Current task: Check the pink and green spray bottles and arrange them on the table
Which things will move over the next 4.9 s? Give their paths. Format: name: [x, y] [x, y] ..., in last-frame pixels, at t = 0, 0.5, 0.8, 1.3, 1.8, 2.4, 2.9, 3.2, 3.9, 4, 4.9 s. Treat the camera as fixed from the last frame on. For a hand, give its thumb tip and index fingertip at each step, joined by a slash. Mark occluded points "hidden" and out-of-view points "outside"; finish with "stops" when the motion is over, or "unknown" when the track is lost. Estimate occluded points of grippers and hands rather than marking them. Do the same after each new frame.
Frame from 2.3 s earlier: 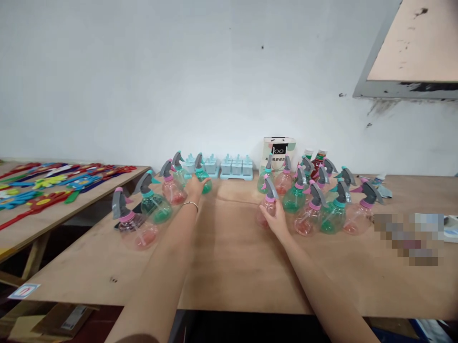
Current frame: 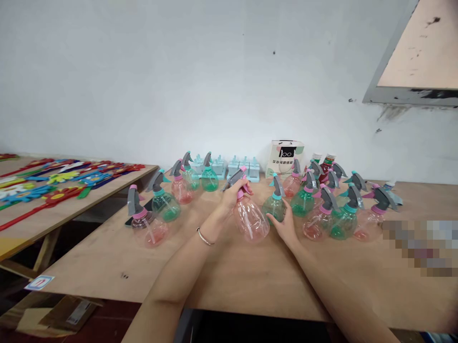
pink spray bottle: [249, 212] [254, 212] [254, 209] [232, 202] [217, 198] [203, 186] [207, 185] stops
green spray bottle: [275, 202] [275, 201] [275, 202] [274, 202] [273, 205] [274, 205] [273, 204] [266, 205] [253, 216] stops
pink spray bottle: [318, 218] [318, 218] [318, 218] [318, 218] [318, 218] [318, 218] [318, 218] [318, 218] [318, 216] [307, 210] [282, 210]
left hand: [249, 178]/[247, 188] [258, 180]/[258, 192] [245, 172]/[250, 188] unknown
right hand: [269, 212]/[282, 198] [268, 213]/[281, 198] [269, 213]/[282, 198] [268, 213]/[281, 198] [269, 213]/[281, 198] [268, 213]/[280, 198] [269, 214]/[279, 198] [265, 218]/[269, 200] [318, 201]/[340, 196] [298, 203]/[311, 196] [275, 212]/[282, 204]

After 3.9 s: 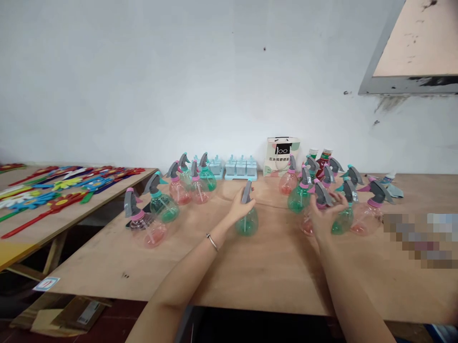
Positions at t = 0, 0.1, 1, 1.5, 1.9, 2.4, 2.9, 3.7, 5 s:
green spray bottle: [247, 214] [249, 213] [245, 213] [248, 212] [250, 213] [233, 214] [188, 204] [191, 199] [191, 199]
pink spray bottle: [313, 212] [303, 207] [278, 208] [279, 209] [278, 207] [278, 207] [278, 208] [267, 210] [252, 208]
green spray bottle with pink trigger: [299, 193] [299, 193] [299, 193] [299, 193] [299, 193] [299, 193] [299, 193] [299, 193] [281, 198]
left hand: [254, 200]/[254, 190] [254, 193]/[254, 187] [252, 181]/[255, 187] [248, 179]/[250, 189] [249, 177]/[253, 190] [252, 186]/[251, 190] [194, 182]/[188, 182] [272, 206]/[254, 179] [249, 174]/[247, 178]
right hand: [313, 198]/[334, 192] [293, 200]/[307, 193] [271, 210]/[278, 202] [270, 210]/[278, 202] [270, 210]/[278, 201] [271, 210]/[278, 202] [271, 210]/[279, 200] [275, 213]/[276, 200] [275, 209]/[287, 194]

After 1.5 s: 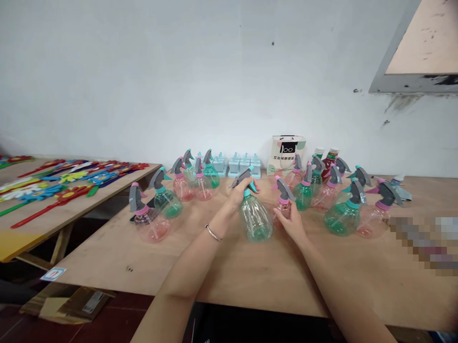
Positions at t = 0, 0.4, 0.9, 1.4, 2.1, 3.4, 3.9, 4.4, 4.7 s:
green spray bottle: [254, 211] [256, 211] [239, 212] [192, 200] [195, 195] stops
pink spray bottle: [283, 208] [282, 206] [282, 206] [282, 207] [271, 208] [257, 206] [261, 208] [259, 208] [257, 207]
green spray bottle with pink trigger: [303, 192] [303, 192] [303, 192] [303, 192] [303, 192] [286, 197] stops
left hand: [254, 177]/[255, 187] [255, 174]/[258, 188] [257, 184]/[256, 188] [198, 179]/[192, 178] [276, 205]/[259, 177] [254, 172]/[253, 176] [265, 171]/[262, 184] [267, 177]/[267, 186] [265, 177]/[262, 186]
right hand: [274, 209]/[282, 201] [274, 209]/[282, 201] [275, 209]/[282, 201] [275, 209]/[283, 200] [280, 212]/[280, 199] [279, 208]/[291, 193] unknown

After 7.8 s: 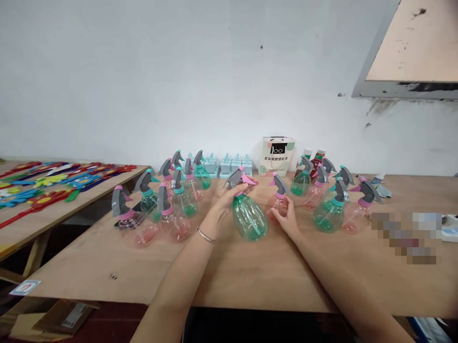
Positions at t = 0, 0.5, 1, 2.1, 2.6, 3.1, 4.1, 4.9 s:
green spray bottle with pink trigger: [248, 211] [252, 214] [253, 210] [229, 201] [220, 178] [219, 169] stops
pink spray bottle: [278, 203] [277, 203] [278, 202] [277, 203] [277, 203] [274, 205] [256, 214] [248, 212]
green spray bottle: [330, 212] [330, 212] [330, 212] [330, 212] [330, 212] [330, 212] [330, 212] [281, 207]
left hand: [249, 185]/[251, 184] [256, 184]/[255, 186] [253, 180]/[253, 184] [236, 184]/[232, 179] [229, 187]/[213, 178] [227, 180]/[211, 172] [259, 199]/[259, 191] [249, 186]/[249, 190]

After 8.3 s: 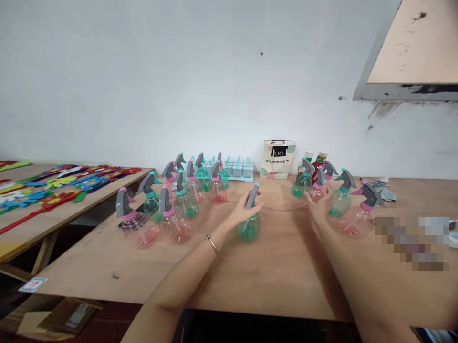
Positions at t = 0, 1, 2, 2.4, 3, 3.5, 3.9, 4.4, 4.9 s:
green spray bottle: [249, 220] [253, 239] [253, 241] [244, 231] [210, 203] stops
pink spray bottle: [316, 192] [281, 209] [281, 209] [281, 209] [281, 209] [281, 210] [271, 212] [254, 220] [252, 224]
left hand: [263, 205]/[261, 195] [250, 205]/[251, 207] [253, 206]/[254, 211] [251, 204]/[250, 209] [215, 189]/[211, 189] [220, 199]/[189, 185] [285, 213]/[265, 186] [258, 202]/[254, 196] [254, 197]/[254, 198]
right hand: [304, 191]/[326, 186] [273, 219]/[284, 201] stops

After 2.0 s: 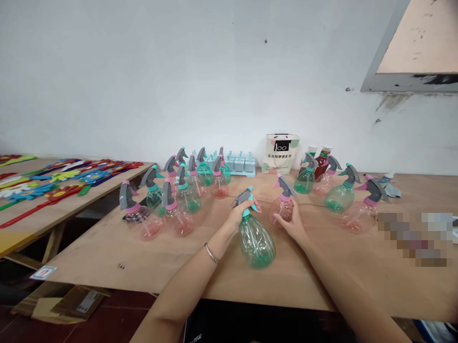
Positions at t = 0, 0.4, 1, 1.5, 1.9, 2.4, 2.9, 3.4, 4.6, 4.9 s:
green spray bottle: [255, 234] [246, 225] [212, 197] stops
pink spray bottle: [283, 204] [283, 204] [283, 204] [283, 205] [273, 206] [256, 214] [254, 217] [258, 221] stops
green spray bottle: [305, 177] [305, 177] [305, 177] [305, 177] [305, 177] [306, 176] [298, 183] [291, 205] stops
left hand: [255, 200]/[256, 205] [253, 198]/[253, 204] [217, 183]/[213, 183] [222, 193]/[191, 178] [287, 207]/[267, 180] [260, 196]/[257, 191] [257, 191]/[257, 192] [257, 191]/[253, 197] [257, 193]/[255, 199] [258, 193]/[254, 201]

